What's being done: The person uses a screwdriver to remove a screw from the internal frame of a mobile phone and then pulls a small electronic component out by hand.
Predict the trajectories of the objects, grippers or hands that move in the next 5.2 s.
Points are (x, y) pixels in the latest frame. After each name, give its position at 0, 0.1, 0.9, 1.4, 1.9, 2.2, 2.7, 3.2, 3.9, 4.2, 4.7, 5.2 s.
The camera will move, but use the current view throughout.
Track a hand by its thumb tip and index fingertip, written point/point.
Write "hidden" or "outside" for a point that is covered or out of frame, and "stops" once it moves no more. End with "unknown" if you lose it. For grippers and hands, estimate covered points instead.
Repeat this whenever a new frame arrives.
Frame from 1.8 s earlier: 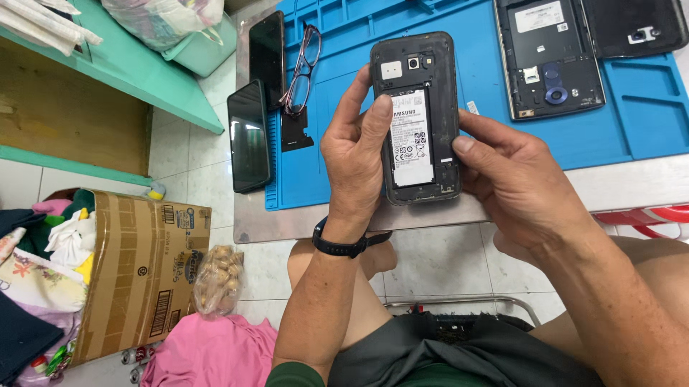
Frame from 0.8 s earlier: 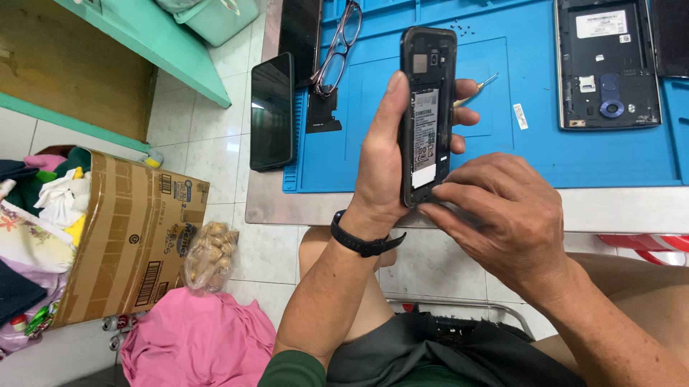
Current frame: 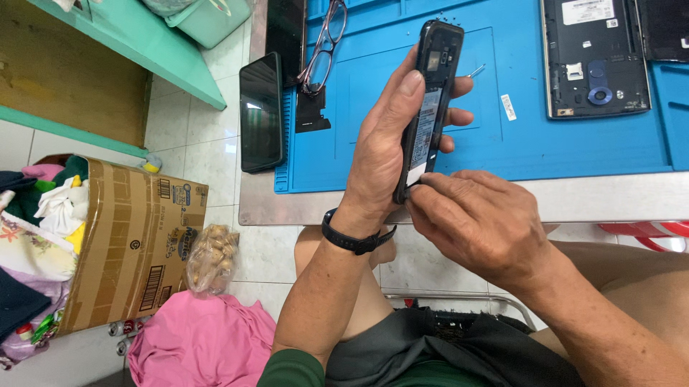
black Samsung phone with exposed battery: (428, 112) (427, 110) (403, 105) (396, 97) (399, 84) (399, 76) (404, 65) (407, 67) (381, 60) (401, 71) (426, 79) (426, 80)
small black phone speaker module: hidden hidden hidden (427, 171) (428, 161) (426, 147) (420, 141) (419, 143) (418, 146) (418, 147) (414, 163) (410, 163)
left hand: (414, 80)/(432, 44) (410, 79)/(428, 44) (376, 67)/(413, 61) (341, 72)/(420, 30) (342, 61)/(425, 16) (343, 51)/(422, 10) (359, 52)/(438, 19) (377, 48)/(428, 34) (319, 29)/outside (348, 10)/outside (397, 2)/(462, 22) outside/(463, 32)
right hand: (413, 190)/(422, 199) (419, 189)/(422, 198) (431, 186)/(423, 181) (436, 180)/(458, 167) (442, 180)/(481, 164) (462, 171)/(520, 159) (400, 153)/(425, 124) (411, 141)/(406, 130) (424, 154)/(429, 134) (435, 151)/(445, 134) (430, 172)/(442, 161) (426, 167)/(437, 161)

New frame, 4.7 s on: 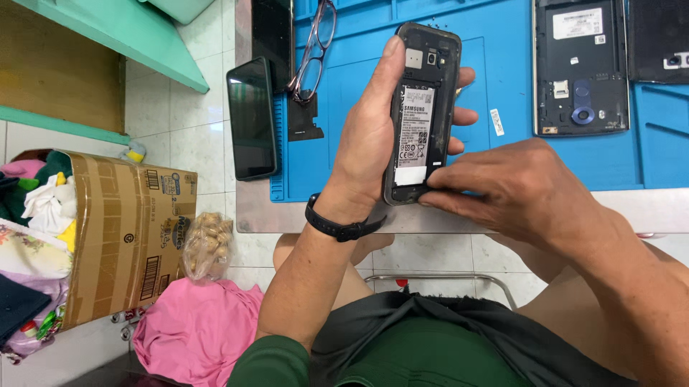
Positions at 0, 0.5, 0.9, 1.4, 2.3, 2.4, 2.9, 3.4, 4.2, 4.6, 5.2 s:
black Samsung phone with exposed battery: (422, 114) (422, 115) (414, 113) (398, 97) (381, 78) (379, 84) (393, 99) (378, 114) (362, 118) (364, 129) (354, 150)
small black phone speaker module: (411, 193) (407, 194) (398, 191) (398, 170) (443, 142) (449, 144) (466, 166) (455, 197) (435, 178) (408, 190) (385, 216)
left hand: (395, 45)/(458, 56) (400, 45)/(458, 66) (400, 45)/(446, 69) (367, 28)/(423, 43) (316, 83)/outside (312, 99)/(371, 3) (298, 90)/(384, 4) (293, 141)/(335, 32) (283, 126)/(350, 43) (297, 104)/(361, 54) (294, 119)/(376, 89)
right hand: (426, 199)/(437, 189) (422, 196)/(432, 189) (414, 182)/(435, 190) (433, 167)/(413, 165) (454, 160)/(432, 150) (456, 166)/(437, 153) (454, 198)/(434, 189) (465, 190)/(454, 176) (446, 180)/(458, 164) (415, 189)/(434, 168) (390, 222)/(405, 208)

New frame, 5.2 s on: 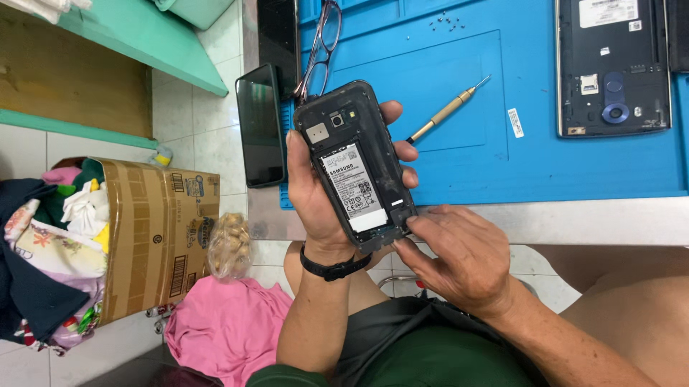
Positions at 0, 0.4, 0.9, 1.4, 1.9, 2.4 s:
black Samsung phone with exposed battery: (355, 164) (360, 166) (365, 169) (357, 161) (342, 189) (345, 167)
small black phone speaker module: (390, 232) (391, 231) (390, 229) (412, 204) (421, 202) (435, 180)
left hand: (293, 134)/(378, 99) (301, 130)/(379, 99) (311, 126)/(386, 103) (295, 140)/(357, 93) (302, 249)/(291, 139) (291, 205)/(313, 105)
right hand: (395, 239)/(411, 224) (395, 235)/(410, 223) (396, 234)/(411, 222) (421, 228)/(416, 216) (428, 192)/(426, 177) (442, 175)/(444, 166)

